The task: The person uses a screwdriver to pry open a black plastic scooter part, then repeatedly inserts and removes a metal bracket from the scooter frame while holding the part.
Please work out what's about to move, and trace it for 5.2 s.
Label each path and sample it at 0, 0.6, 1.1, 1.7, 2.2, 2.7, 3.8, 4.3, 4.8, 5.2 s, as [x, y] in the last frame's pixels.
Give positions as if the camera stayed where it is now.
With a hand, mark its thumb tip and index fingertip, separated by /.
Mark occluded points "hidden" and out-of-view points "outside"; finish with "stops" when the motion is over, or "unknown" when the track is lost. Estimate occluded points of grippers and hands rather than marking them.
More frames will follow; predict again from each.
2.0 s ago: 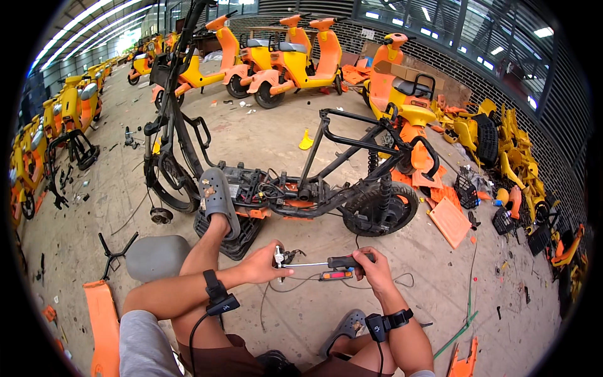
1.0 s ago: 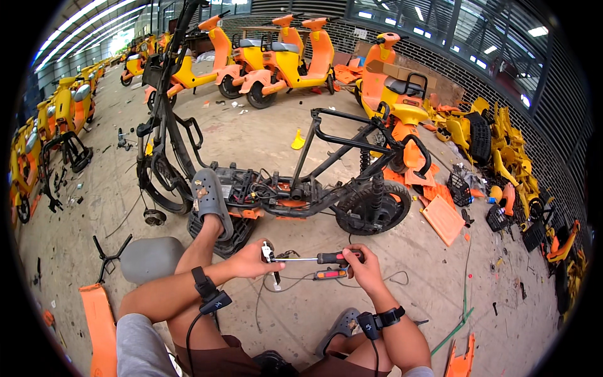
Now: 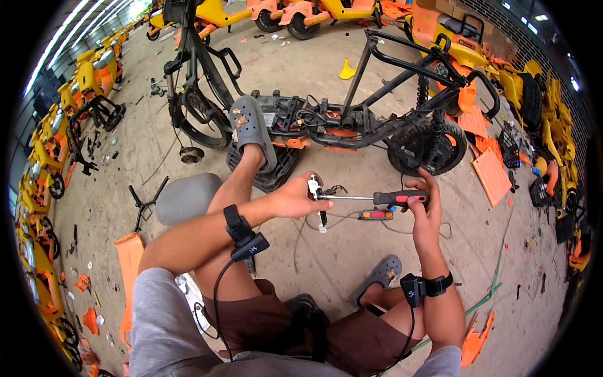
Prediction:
black and red screwdriver: [376, 198] [380, 198] [378, 200] [376, 198] [374, 198] [374, 196] [369, 193] [369, 191] [370, 188] [390, 182]
black plastic part with metal bracket: [317, 193] [322, 196] [321, 195] [317, 192] [314, 193] [314, 192] [316, 187] [313, 184] [313, 181] [319, 173]
left hand: [334, 206]/[318, 193] [337, 208]/[325, 195] [337, 207]/[323, 194] [336, 205]/[319, 194] [333, 205]/[317, 193] [333, 206]/[319, 191] [331, 199]/[322, 176] [328, 193]/[318, 174] [325, 185]/[315, 170] [329, 182]/[324, 156]
right hand: [416, 190]/[421, 170] [417, 204]/[422, 171] [414, 190]/[416, 179] [419, 190]/[415, 180] [415, 190]/[413, 180] [410, 190]/[410, 187] [402, 188]/[402, 189] [403, 188]/[401, 189] [405, 186]/[401, 189] [431, 183]/[419, 196]

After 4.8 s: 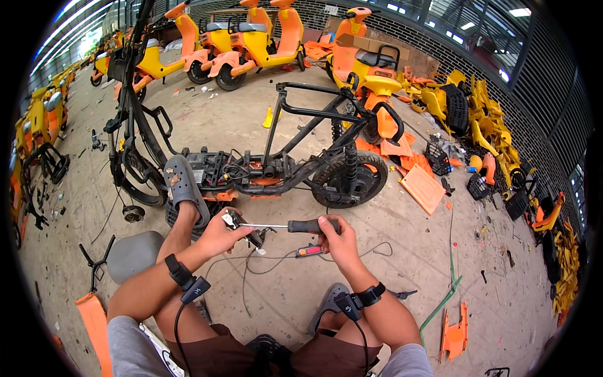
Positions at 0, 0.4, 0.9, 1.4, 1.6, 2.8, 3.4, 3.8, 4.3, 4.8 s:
black and red screwdriver: [290, 226] [308, 217] [299, 216] [290, 221] [292, 221] [294, 230] [296, 230] [295, 229] stops
black plastic part with metal bracket: [241, 227] [244, 220] [243, 218] [245, 221] [246, 223] [250, 241] stops
left hand: [251, 229]/[242, 217] [253, 226]/[246, 204] [252, 222]/[244, 195] [255, 226]/[249, 199] [257, 229]/[252, 202] [258, 246]/[256, 228] [260, 245]/[258, 230] [260, 244]/[257, 228] [259, 248]/[257, 227] [255, 249]/[251, 228]
right hand: [321, 218]/[319, 222] [345, 211]/[336, 224] [338, 213]/[326, 218] [329, 218]/[319, 220] [328, 218]/[319, 221] [325, 222]/[322, 227] [328, 219]/[324, 228] [325, 220]/[323, 227] [327, 219]/[324, 226] [321, 220]/[320, 221]

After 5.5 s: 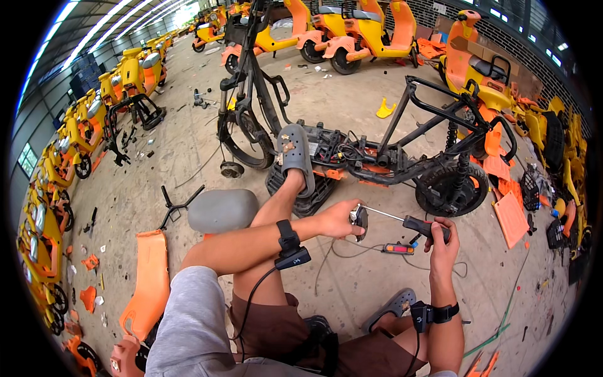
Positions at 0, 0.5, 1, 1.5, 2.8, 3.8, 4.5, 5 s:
right hand: [436, 222]/[436, 219] [435, 225]/[438, 216] [444, 221]/[439, 219] [442, 221]/[437, 222] [443, 223]/[436, 235] [442, 219]/[435, 231] [435, 223]/[432, 226] [439, 223]/[441, 218]

